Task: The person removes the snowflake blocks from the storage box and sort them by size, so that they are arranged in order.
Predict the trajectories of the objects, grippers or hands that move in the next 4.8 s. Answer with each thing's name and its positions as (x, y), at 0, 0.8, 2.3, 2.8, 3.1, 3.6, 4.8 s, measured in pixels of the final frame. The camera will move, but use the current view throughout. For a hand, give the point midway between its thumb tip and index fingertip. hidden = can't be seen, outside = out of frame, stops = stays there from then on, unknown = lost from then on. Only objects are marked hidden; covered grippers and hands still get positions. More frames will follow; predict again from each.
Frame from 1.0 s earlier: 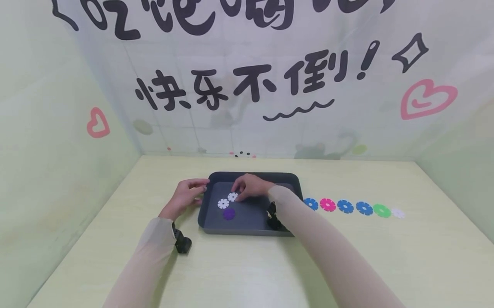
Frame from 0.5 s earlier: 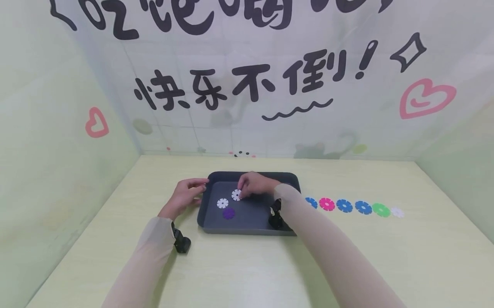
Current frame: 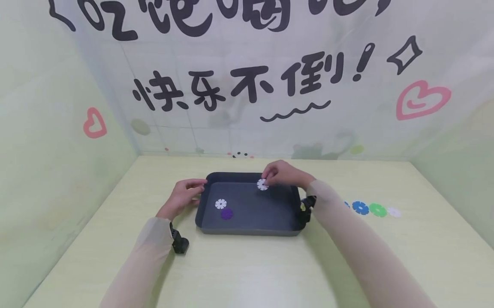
white snowflake block: (262, 184) (357, 187) (408, 213) stops
right hand: (265, 183) (362, 185) (413, 207) (343, 181) (293, 180) (235, 195) (228, 197)

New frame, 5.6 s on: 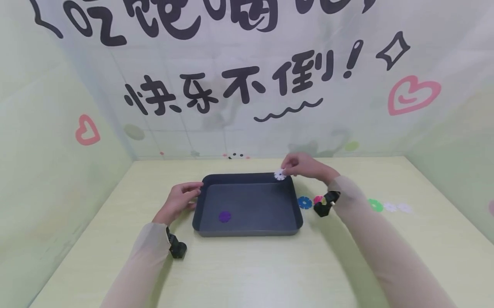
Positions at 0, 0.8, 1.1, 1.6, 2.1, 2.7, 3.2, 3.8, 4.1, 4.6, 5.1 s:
white snowflake block: (280, 175) (372, 182) (400, 192) (418, 203) (419, 207) stops
right hand: (285, 172) (379, 182) (408, 194) (426, 203) (425, 210) (427, 208) unknown

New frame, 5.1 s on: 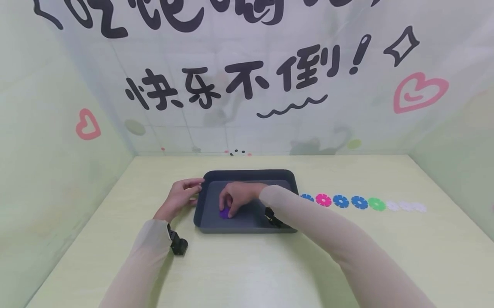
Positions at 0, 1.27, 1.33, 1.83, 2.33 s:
purple snowflake block: (225, 212) (255, 189) (263, 184) (342, 177) hidden
right hand: (226, 215) (258, 187) (267, 184) (346, 178) unknown

